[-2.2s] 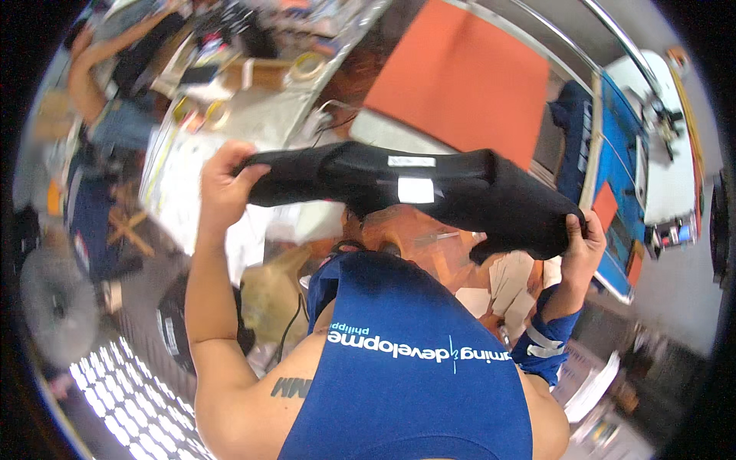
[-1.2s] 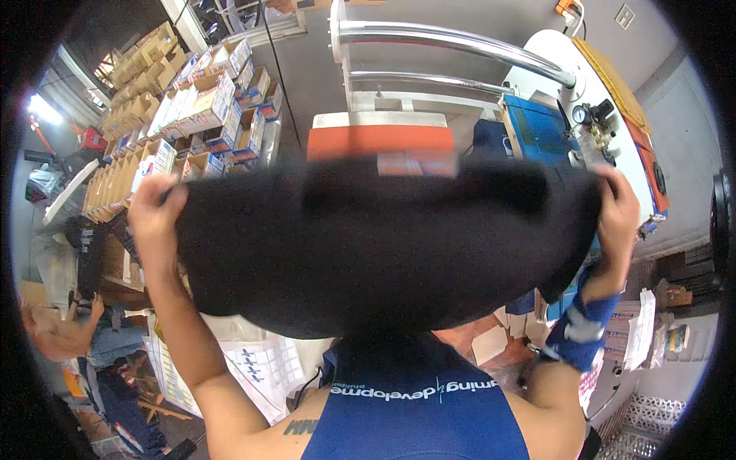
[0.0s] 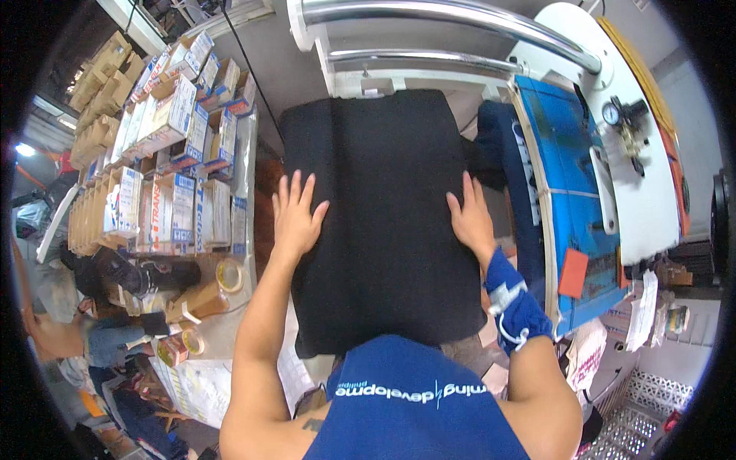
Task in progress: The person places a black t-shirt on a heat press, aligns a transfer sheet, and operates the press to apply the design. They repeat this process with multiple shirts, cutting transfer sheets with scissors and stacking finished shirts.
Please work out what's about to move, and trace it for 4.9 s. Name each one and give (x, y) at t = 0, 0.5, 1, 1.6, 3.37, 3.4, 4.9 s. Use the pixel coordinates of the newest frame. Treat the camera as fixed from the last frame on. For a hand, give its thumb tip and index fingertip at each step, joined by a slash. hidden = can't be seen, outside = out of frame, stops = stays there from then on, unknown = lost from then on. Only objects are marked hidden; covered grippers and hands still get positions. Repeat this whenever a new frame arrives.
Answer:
black t-shirt: (382, 219) (385, 236) (387, 249) (374, 248) (372, 216) (373, 216) (385, 205)
left hand: (324, 204)/(309, 176) (266, 310)/(270, 303) (265, 310)/(270, 303) (257, 309)/(262, 302) (250, 168)/(262, 165) (251, 167)/(263, 165) (335, 115)/(324, 102)
right hand: (451, 196)/(468, 175) (506, 285)/(500, 273) (509, 284)/(503, 279) (511, 284)/(505, 278) (496, 149)/(481, 156) (497, 148)/(482, 155) (476, 208)/(481, 202)

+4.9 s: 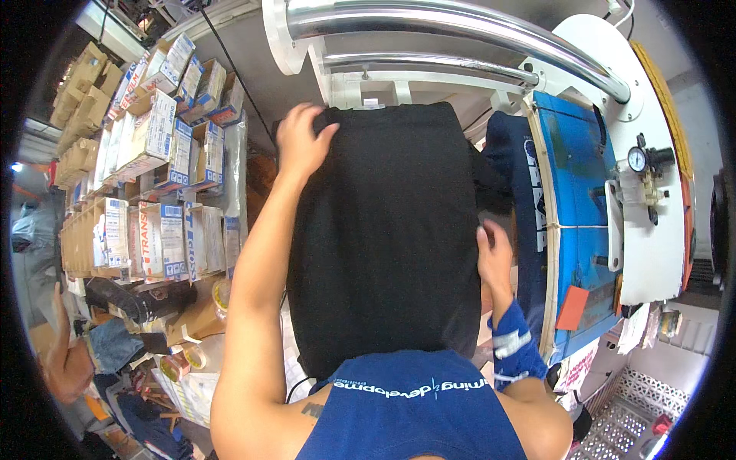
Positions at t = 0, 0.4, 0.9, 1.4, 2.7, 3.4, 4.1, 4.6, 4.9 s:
black t-shirt: (385, 230) (384, 248) (389, 265) (373, 270) (379, 230) (373, 231) (380, 233) (377, 240) (381, 236)
left hand: (330, 128)/(317, 113) (266, 296)/(272, 292) (266, 318)/(273, 313) (267, 323)/(271, 319) (237, 183)/(249, 177) (254, 176)/(259, 175) (313, 253)/(318, 252) (369, 149)/(371, 135) (325, 131)/(318, 131)
right hand: (480, 232)/(486, 223) (496, 295)/(483, 287) (502, 295)/(492, 290) (510, 297)/(500, 289) (501, 190)/(495, 184) (497, 177)/(494, 179) (470, 245)/(459, 251) (377, 150)/(383, 132) (414, 125)/(425, 124)

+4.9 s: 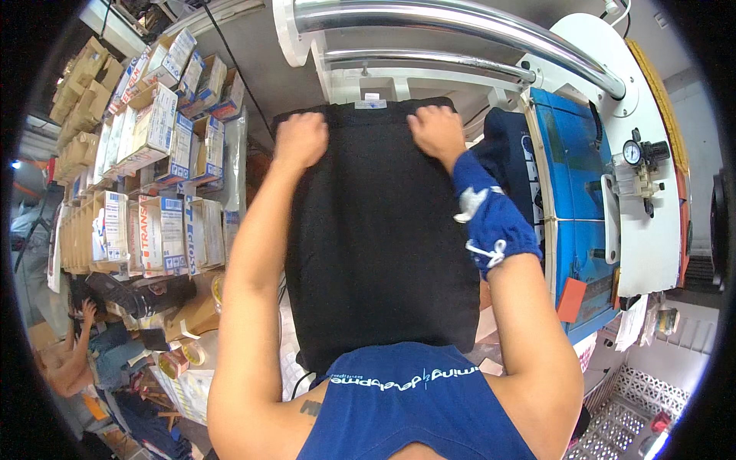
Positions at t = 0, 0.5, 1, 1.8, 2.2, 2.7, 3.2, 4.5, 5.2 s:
black t-shirt: (379, 230) (379, 235) (387, 251) stops
trimmed team-text transfer sheet: (193, 397) (193, 397) (193, 397) (193, 397) (231, 419) (233, 454) (308, 445) outside outside
large team-text transfer sheet: hidden hidden hidden hidden hidden (233, 387) (233, 387) (228, 384) (243, 417)
left hand: (322, 126)/(316, 126) (302, 295)/(315, 292) (250, 264)/(261, 240) (250, 377)/(238, 385) (253, 376)/(242, 380) outside (341, 446)/(340, 445) (248, 421)/(247, 414) outside
right hand: (412, 119)/(422, 119) (471, 285)/(457, 289) (504, 222)/(487, 210) (632, 235)/(628, 216) (494, 264)/(487, 254) (495, 244)/(486, 236) (458, 282)/(432, 251) (390, 364)/(390, 352) (385, 359)/(381, 341)

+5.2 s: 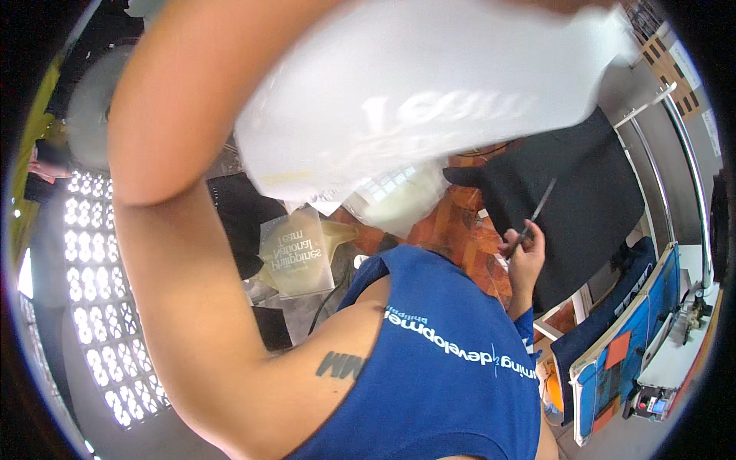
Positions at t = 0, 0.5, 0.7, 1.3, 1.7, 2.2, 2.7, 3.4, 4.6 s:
large team-text transfer sheet: (425, 98) (517, 146) (537, 169) (538, 182) (538, 187) (532, 188) (520, 190) (307, 213) hidden
black-handled scissors: (529, 224) (591, 328) (548, 321) (527, 266) (541, 261) (549, 259) (574, 241) (563, 187) (542, 257)
transfer strip with repeated logos: hidden hidden hidden hidden hidden hidden (582, 277) (582, 277) (543, 188)
left hand: (512, 29)/(520, 20) (532, 41)/(524, 37) (553, 154)/(566, 144) (535, 244)/(555, 227) (543, 243)/(551, 243) (542, 245)/(549, 246) (536, 249)/(543, 251) (256, 258)/(252, 252) (491, 183)/(497, 174)
right hand: (512, 232)/(524, 222) (586, 321)/(589, 324) (545, 325)/(558, 316) (522, 269)/(524, 265) (543, 259)/(538, 257) (548, 255)/(544, 255) (572, 237)/(571, 236) (552, 204)/(569, 191) (532, 266)/(545, 248)

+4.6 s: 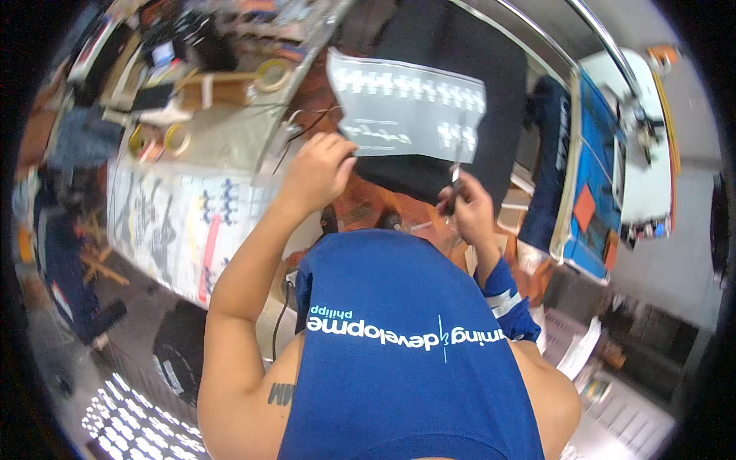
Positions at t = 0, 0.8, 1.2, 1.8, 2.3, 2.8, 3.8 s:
black-handled scissors: (455, 178) (430, 207) (433, 194) (432, 199) (435, 187) (433, 189) (432, 176)
transfer strip with repeated logos: (408, 109) (420, 112) (423, 119) (423, 122) (427, 128) (444, 158) (448, 158)
left hand: (352, 161)/(352, 147) (399, 153)/(405, 149) (404, 162)/(414, 158) (406, 162)/(414, 159) (409, 164)/(405, 147) (417, 144)/(431, 130) (422, 151)/(428, 147)
right hand: (452, 194)/(452, 168) (427, 229)/(429, 204) (428, 209)/(430, 189) (426, 212)/(428, 194) (427, 197)/(429, 181) (437, 201)/(429, 187) (426, 181)/(426, 167)

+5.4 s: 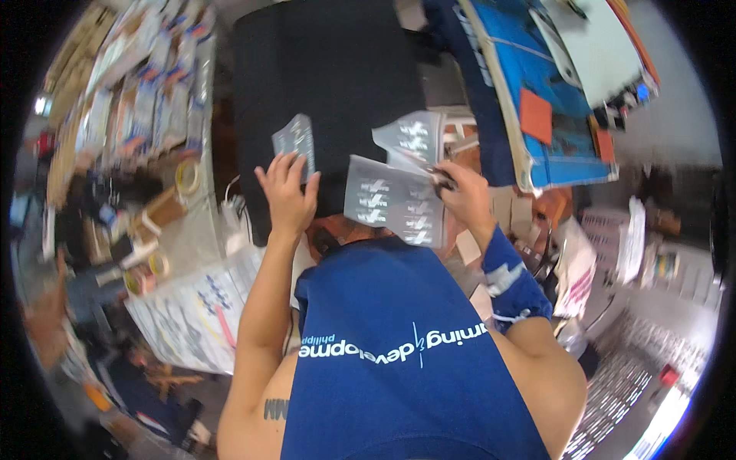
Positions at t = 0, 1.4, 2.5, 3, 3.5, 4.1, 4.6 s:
black-handled scissors: (435, 175) (435, 178) (367, 168) (371, 170) (441, 114) (375, 189) (365, 185)
small script-text transfer piece: (296, 144) (320, 140) (228, 108) (249, 96) (335, 139) (252, 73) (254, 82)
left hand: (314, 176)/(302, 159) (313, 158)/(316, 119) (265, 100)/(273, 84) (293, 89)/(300, 69) (344, 151)/(350, 126) (252, 49)/(270, 51) (261, 60)/(275, 61)
right hand: (439, 189)/(441, 169) (413, 191)/(432, 167) (342, 210)/(356, 164) (347, 225)/(359, 177) (374, 158)/(392, 109) (352, 254)/(358, 188) (343, 250)/(351, 187)

